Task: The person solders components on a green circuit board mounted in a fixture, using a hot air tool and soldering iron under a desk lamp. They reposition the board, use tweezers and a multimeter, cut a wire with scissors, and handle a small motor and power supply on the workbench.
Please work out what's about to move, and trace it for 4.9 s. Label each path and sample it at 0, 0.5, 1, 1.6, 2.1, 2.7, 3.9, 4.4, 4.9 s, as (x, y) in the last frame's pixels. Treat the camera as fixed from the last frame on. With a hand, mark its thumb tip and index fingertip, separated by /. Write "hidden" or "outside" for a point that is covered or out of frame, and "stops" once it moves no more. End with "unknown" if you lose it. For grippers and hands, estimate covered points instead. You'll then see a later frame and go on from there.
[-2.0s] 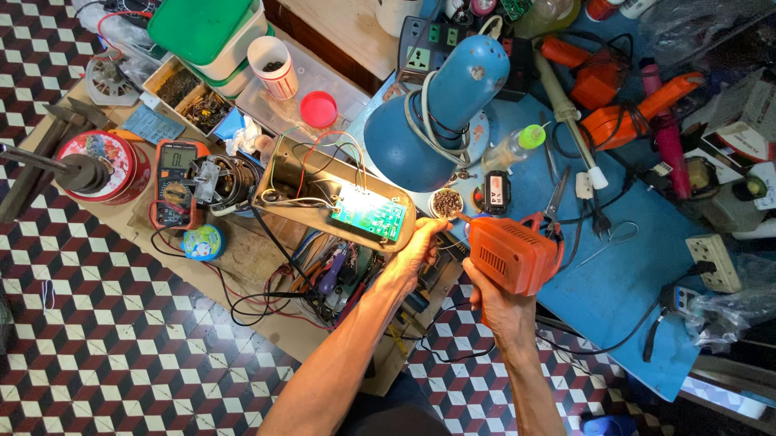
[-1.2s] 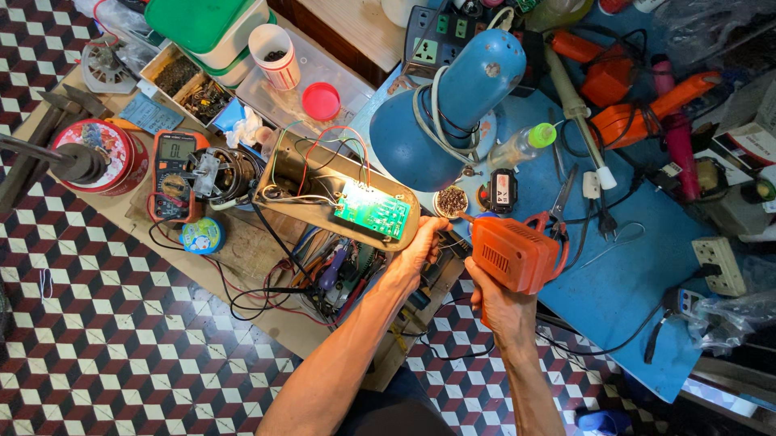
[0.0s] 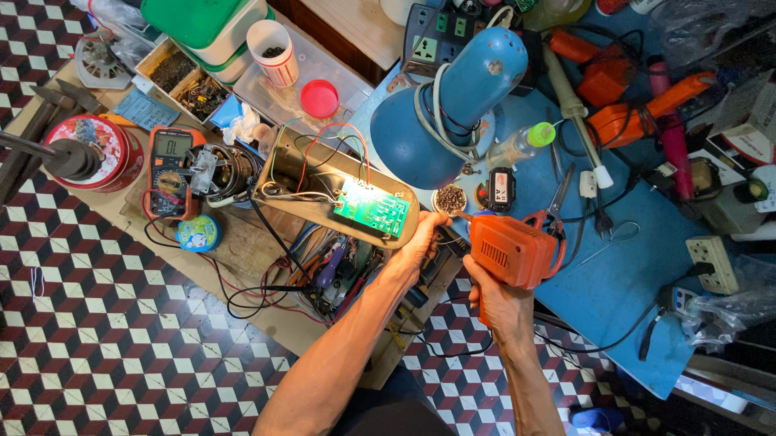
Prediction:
orange soldering gun: (509, 251) (524, 243) (563, 271) (545, 349) (555, 315) (524, 272) (560, 279) (518, 258) (514, 257)
small black component with thin wire leads: (440, 220) (464, 250) (338, 281) (392, 280) (459, 279) (434, 221) (447, 235) (436, 213) (434, 214)
left hand: (443, 216)/(446, 227) (458, 238)/(464, 239) (350, 274)/(349, 270) (364, 241)/(365, 240) (443, 278)/(443, 268) (430, 219)/(435, 225) (449, 237)/(442, 236) (434, 212)/(439, 222) (431, 215)/(439, 223)
right hand: (470, 262)/(473, 261) (480, 254)/(486, 245) (507, 265)/(516, 252) (490, 335)/(492, 321) (499, 299)/(502, 289) (477, 275)/(483, 266) (507, 273)/(514, 266) (473, 264)/(479, 257) (470, 263)/(474, 258)

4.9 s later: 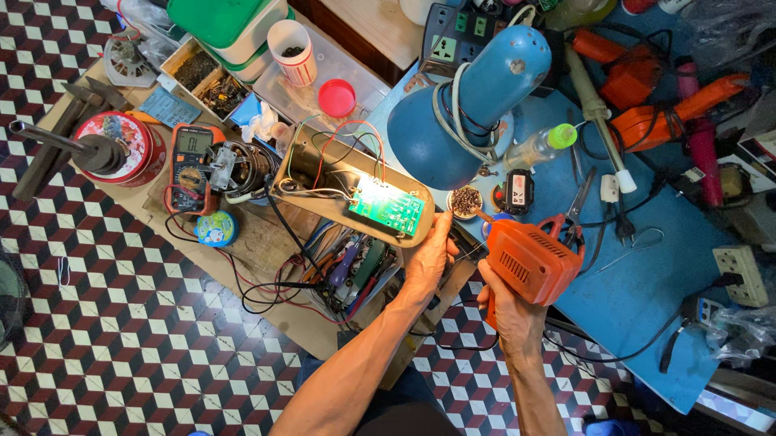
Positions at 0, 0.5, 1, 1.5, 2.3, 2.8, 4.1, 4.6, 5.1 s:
orange soldering gun: (530, 262) (527, 266) (523, 265) (521, 263) (521, 264) (520, 264) (531, 276) (550, 289) (544, 329)
small black component with thin wire leads: (449, 216) (447, 215) (448, 215) (448, 215) (448, 216) (446, 216) (445, 224) (451, 241) (327, 235)
left hand: (445, 216)/(453, 225) (442, 213)/(455, 222) (442, 213)/(453, 231) (445, 214)/(454, 223) (443, 215)/(452, 225) (441, 215)/(453, 221) (448, 217)/(461, 228) (458, 233)/(467, 246) (315, 244)/(319, 230)
right hand: (484, 267)/(489, 262) (481, 272)/(486, 272) (478, 271)/(484, 270) (477, 269)/(482, 271) (476, 269)/(483, 267) (475, 269)/(481, 267) (483, 278)/(489, 268) (498, 285)/(502, 277) (490, 305)/(501, 289)

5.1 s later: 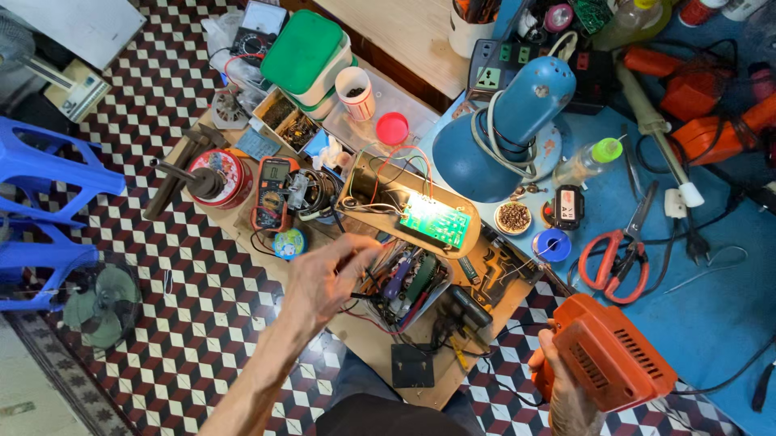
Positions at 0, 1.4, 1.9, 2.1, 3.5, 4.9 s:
orange soldering gun: (606, 352) (478, 376) (469, 366) (466, 376) (473, 362) (478, 329)
small black component with thin wire leads: (381, 247) (427, 281) (417, 281) (414, 292) hidden hidden
left hand: (370, 255)/(374, 243) (418, 280)/(415, 277) (409, 280)/(410, 286) (421, 284)/(418, 285) (384, 230)/(395, 221) (396, 224)/(392, 217)
right hand: (544, 324)/(557, 308) (421, 335)/(449, 306) (416, 328)/(427, 311) (405, 332)/(419, 317) (418, 324)/(443, 313) (423, 323)/(436, 314)

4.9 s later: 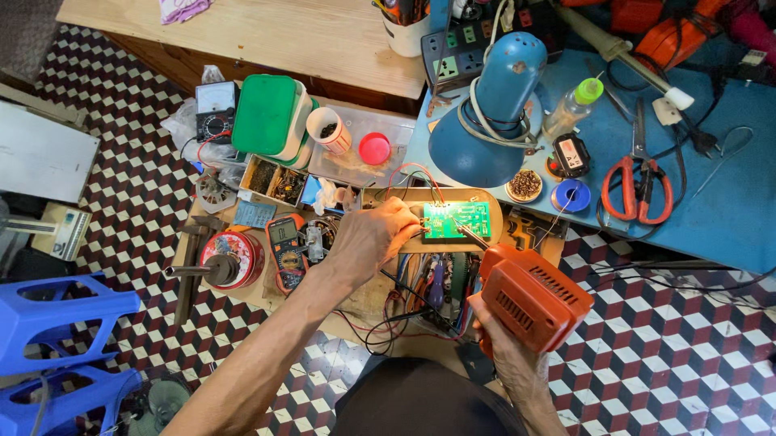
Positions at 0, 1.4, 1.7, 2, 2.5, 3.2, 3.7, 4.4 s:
orange soldering gun: (531, 298) (543, 313) (541, 310) (540, 306) (541, 309) (536, 315) (528, 322) (517, 320)
small black component with thin wire leads: hidden (354, 215) (354, 211) (357, 208) (367, 200) (372, 208) stops
left hand: (416, 232)/(410, 227) (413, 244)/(411, 231) (416, 242)/(412, 235) (419, 236)/(414, 227) (426, 230)/(421, 222) (419, 240)/(413, 233) (418, 243)/(409, 238) (421, 241)/(410, 243)
right hand: (477, 313)/(485, 300) (487, 313)/(519, 285) (481, 312)/(493, 295) (482, 308)/(490, 292) (482, 311)/(490, 295) (481, 324)/(489, 306) (504, 327)/(490, 298) (514, 335)/(506, 308)

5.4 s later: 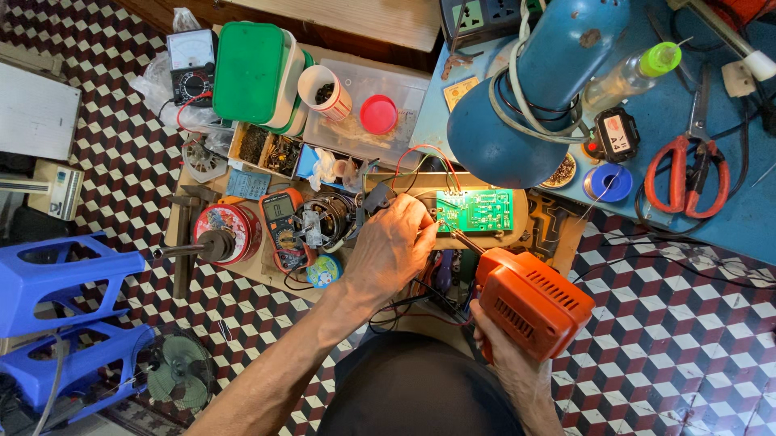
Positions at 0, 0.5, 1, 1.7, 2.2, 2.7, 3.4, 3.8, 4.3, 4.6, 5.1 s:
right hand: (478, 322)/(474, 307) (477, 311)/(483, 299) (491, 314)/(505, 287) (517, 313)/(499, 283) (476, 314)/(487, 293) (472, 310)/(483, 290) (474, 311)/(487, 288) (498, 308)/(487, 279) (477, 310)/(492, 283) (472, 310)/(478, 299) (473, 312)/(478, 301)

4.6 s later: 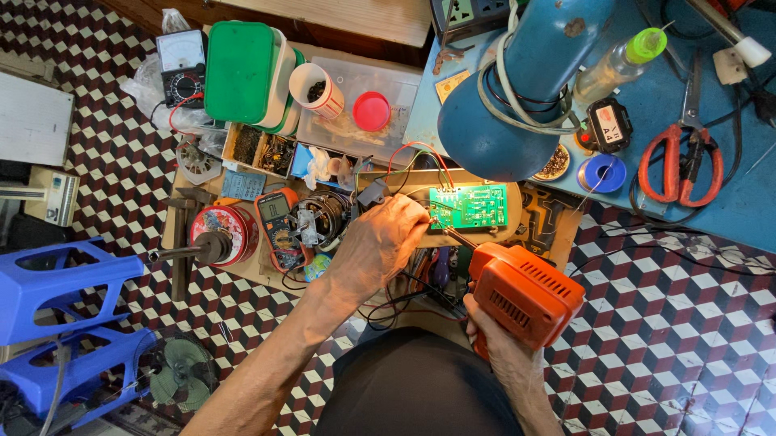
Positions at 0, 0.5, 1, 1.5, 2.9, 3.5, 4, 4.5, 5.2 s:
orange soldering gun: (525, 294) (527, 294) (525, 292) (522, 294) (537, 300) (552, 313) (577, 338) (603, 356) (728, 225)
small black component with thin wire leads: (371, 194) (371, 194) (372, 193) (372, 193) (372, 193) (372, 193) (372, 193) (365, 194) (355, 195)
left hand: (424, 228)/(421, 219) (425, 228)/(423, 218) (425, 229)/(423, 218) (424, 228)/(422, 218) (425, 227)/(422, 217) (424, 226)/(422, 218) (425, 226)/(422, 218) (416, 227)/(414, 219) (401, 234)/(404, 220)
right hand: (471, 305)/(477, 293) (472, 307)/(476, 295) (472, 306)/(478, 290) (471, 305)/(490, 273) (478, 309)/(481, 293) (505, 310)/(511, 287) (531, 329)/(530, 307) (575, 342)/(617, 331) (725, 250)/outside

